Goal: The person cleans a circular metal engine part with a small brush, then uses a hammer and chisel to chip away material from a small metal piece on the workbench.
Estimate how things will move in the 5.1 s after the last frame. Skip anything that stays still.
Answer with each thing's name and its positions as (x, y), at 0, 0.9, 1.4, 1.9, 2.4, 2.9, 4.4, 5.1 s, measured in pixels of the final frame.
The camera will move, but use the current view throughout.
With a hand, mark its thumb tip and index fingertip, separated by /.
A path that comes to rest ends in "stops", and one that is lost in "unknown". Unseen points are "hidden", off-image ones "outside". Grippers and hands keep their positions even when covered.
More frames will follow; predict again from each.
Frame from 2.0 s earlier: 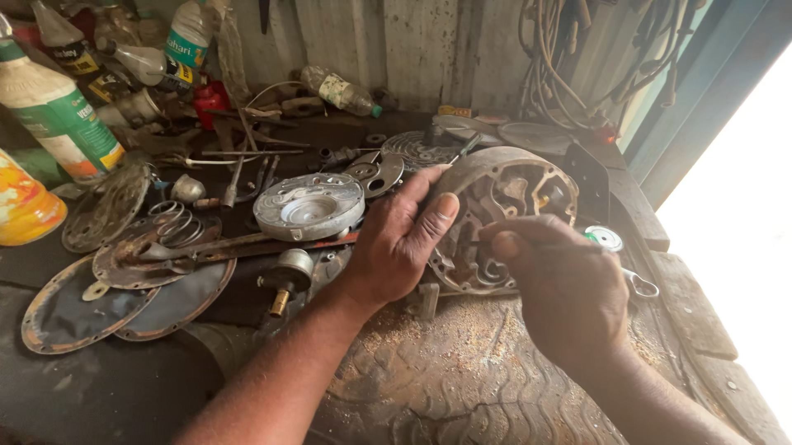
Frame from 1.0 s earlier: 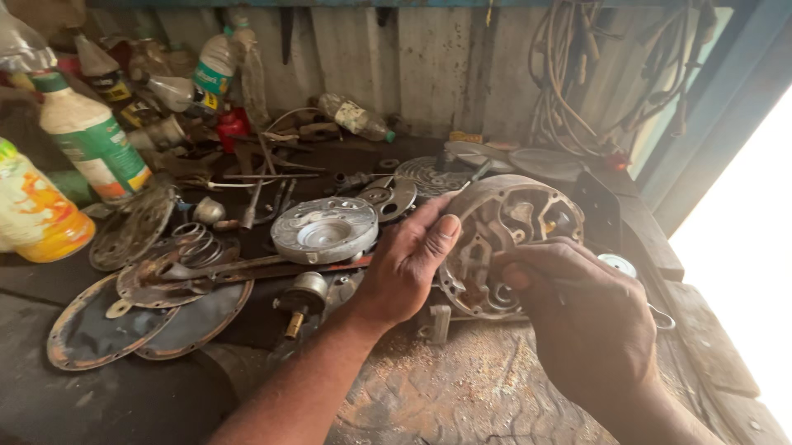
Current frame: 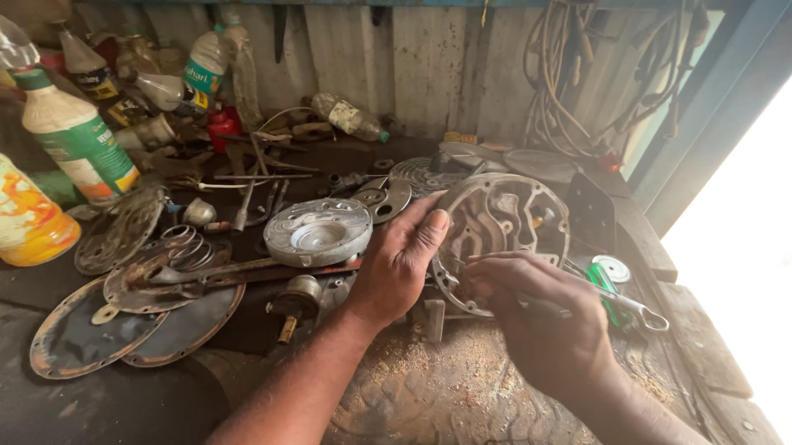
thin metal scraping tool: (520, 298) (525, 307) (463, 324) (452, 327) (517, 327) (529, 305) hidden hidden
right hand: (479, 286)/(464, 275) (481, 289)/(473, 271) (455, 321)/(443, 296) (450, 325)/(441, 303) (473, 316)/(464, 297) (489, 295)/(477, 279) (475, 312)/(458, 311) (480, 328)/(451, 318)

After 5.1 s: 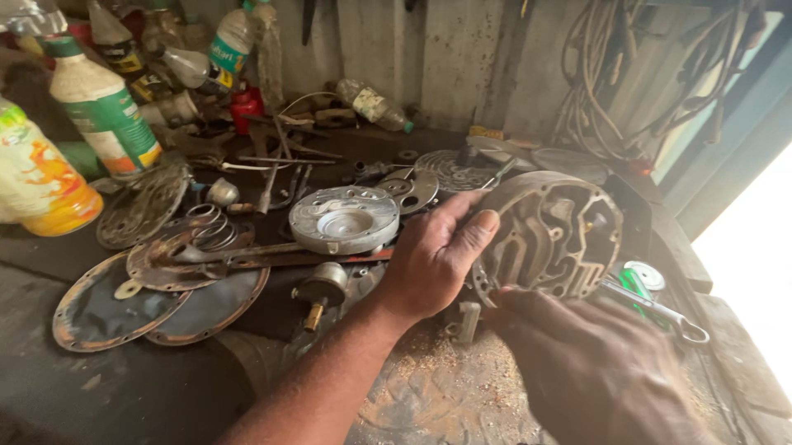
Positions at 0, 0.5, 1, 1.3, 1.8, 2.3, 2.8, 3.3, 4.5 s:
round metal engine housing with channels: (546, 241) (551, 245) (553, 246) (546, 245) (547, 245) (551, 250) (596, 250) (498, 233) (484, 234)
thin metal scraping tool: hidden (583, 329) (605, 311) (593, 312) (550, 312) (597, 295) (684, 313) (619, 312) (541, 322)
left hand: (491, 213)/(500, 197) (494, 216)/(502, 198) (511, 226)/(510, 205) (499, 215)/(505, 200) (499, 216)/(505, 199) (512, 229)/(509, 207) (563, 282)/(557, 223) (453, 192)/(453, 194) (444, 189)/(436, 189)
right hand: (520, 332)/(490, 319) (550, 325)/(540, 302) (553, 305)/(545, 290) (540, 303)/(526, 289) (530, 305)/(516, 296) (553, 299)/(536, 287) (596, 273)/(597, 265) (557, 305)/(558, 287) (498, 321)/(490, 306)

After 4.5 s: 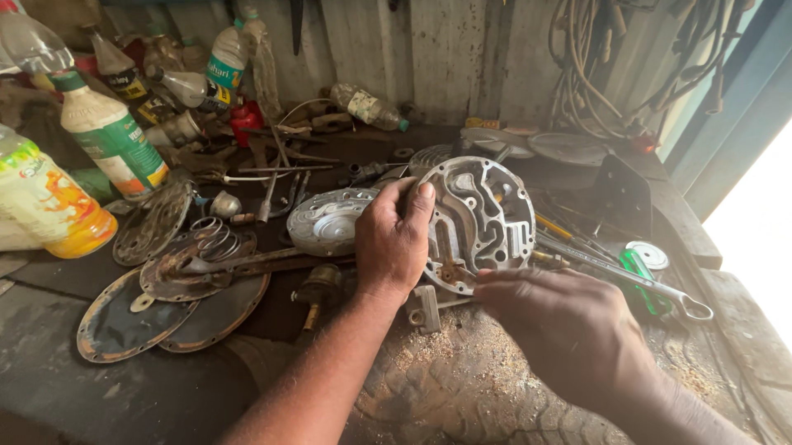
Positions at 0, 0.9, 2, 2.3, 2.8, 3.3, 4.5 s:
thin metal scraping tool: (532, 309) (550, 295) (537, 288) (525, 291) (544, 292) (524, 293) (501, 336)
left hand: (428, 184)/(424, 185) (436, 182)/(424, 178) (448, 191)/(435, 173) stops
right hand: (489, 311)/(481, 296) (516, 307)/(504, 292) (491, 286)/(482, 279) (480, 283)/(477, 279) (485, 266)/(479, 258) (484, 292)/(486, 284) (463, 327)/(461, 313)

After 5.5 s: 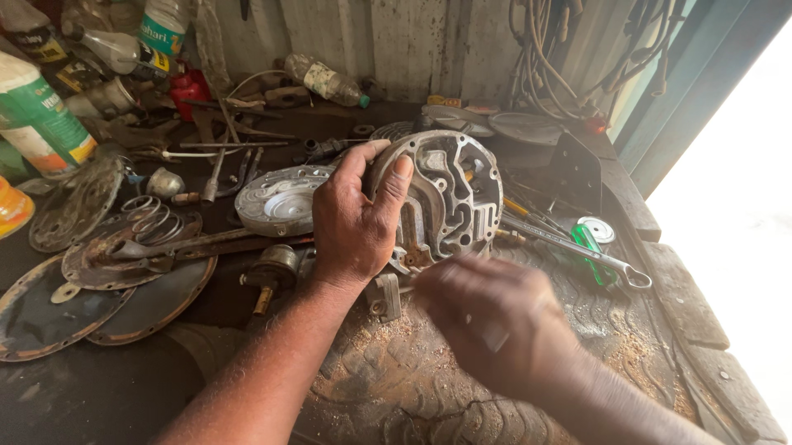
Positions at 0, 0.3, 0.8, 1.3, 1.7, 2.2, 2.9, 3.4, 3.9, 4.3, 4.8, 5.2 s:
thin metal scraping tool: (460, 309) (483, 281) (453, 316) (475, 294) (453, 314) (490, 279) (492, 270) (495, 268) (470, 287) (452, 307) (483, 272) (486, 282)
left hand: (408, 157)/(394, 146) (408, 159)/(393, 144) (405, 156)/(389, 146) (408, 158)/(393, 144) (405, 155)/(389, 147) (407, 168)/(401, 148) (404, 178)/(403, 166) (410, 165)/(401, 157) (403, 159)/(395, 145) (404, 153)/(394, 150) (410, 165)/(402, 147) (407, 161)/(393, 149)
right hand: (413, 298)/(408, 293) (438, 279)/(435, 269) (422, 312)/(415, 293) (437, 286)/(435, 275) (423, 302)/(414, 290) (441, 269)/(440, 271) (448, 263)/(449, 267) (444, 256)/(440, 259) (429, 273)/(425, 266) (424, 289)/(417, 288) (442, 260)/(436, 262) (437, 267)/(434, 259)

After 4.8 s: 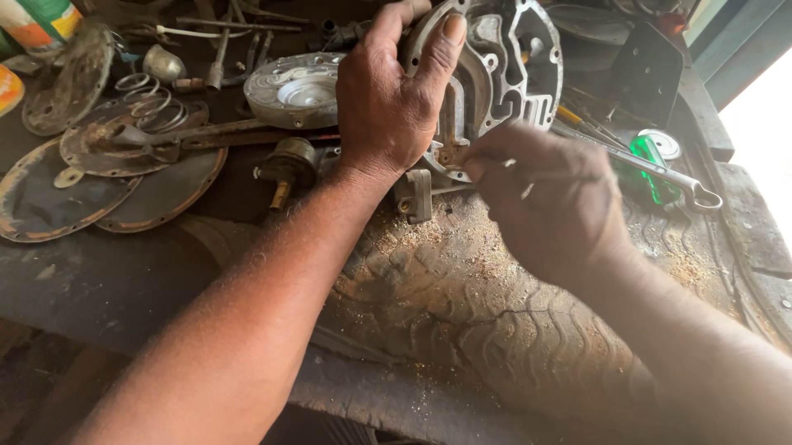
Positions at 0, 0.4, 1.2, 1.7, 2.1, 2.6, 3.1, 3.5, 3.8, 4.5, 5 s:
thin metal scraping tool: (526, 173) (528, 183) (516, 183) (531, 177) (500, 201) (478, 213) (487, 208) (514, 178) (489, 197) (516, 184) (487, 207)
left hand: (454, 30)/(441, 21) (449, 29)/(428, 26) (454, 21)/(435, 11) (449, 28)/(430, 15) (449, 25)/(432, 24) (449, 19)/(433, 27) (446, 21)/(430, 32) (455, 22)/(434, 15) (441, 20)/(426, 24) (456, 22)/(434, 19) (447, 24)/(429, 24)
right hand: (480, 157)/(471, 162) (474, 163)/(470, 156) (473, 166)/(468, 169) (478, 154)/(475, 150) (457, 180)/(449, 177) (453, 187)/(438, 180) (448, 183)/(440, 180) (463, 164)/(468, 153) (441, 165)/(434, 162) (458, 160)/(457, 149) (452, 181)/(431, 172)

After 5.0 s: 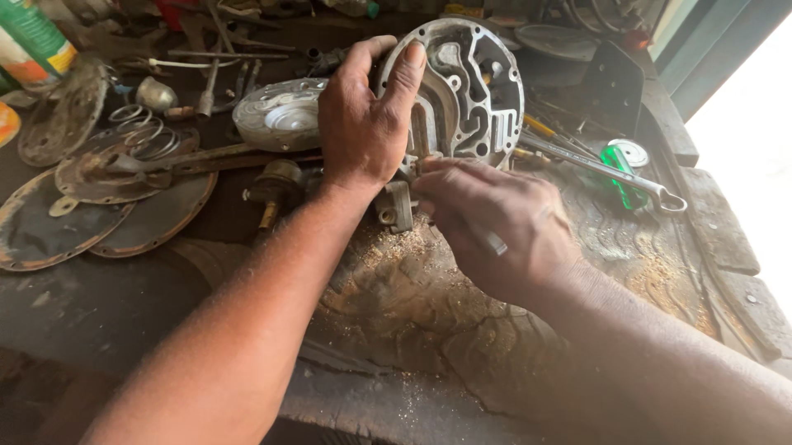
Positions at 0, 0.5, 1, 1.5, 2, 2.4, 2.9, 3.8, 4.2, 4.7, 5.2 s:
thin metal scraping tool: (465, 219) (495, 201) (458, 226) (453, 245) (499, 197) (489, 198) (493, 202) (519, 182) (466, 203) (509, 181) (493, 189)
left hand: (418, 45)/(404, 43) (437, 38)/(417, 35) (421, 44)/(407, 43) (427, 41)/(408, 32) (432, 45)/(412, 34) (438, 46)/(421, 33) (434, 43)/(412, 34) (425, 36)/(405, 24) (415, 38)/(395, 35) (430, 40)/(404, 25) (419, 35)/(399, 25)
right hand: (430, 195)/(410, 187) (438, 185)/(441, 175) (419, 196)/(408, 182) (423, 211)/(404, 205) (446, 179)/(435, 167) (433, 180)/(429, 167) (439, 181)/(441, 182) (457, 155)/(465, 167) (426, 200)/(427, 190) (455, 173)/(465, 173) (442, 193)/(441, 173)

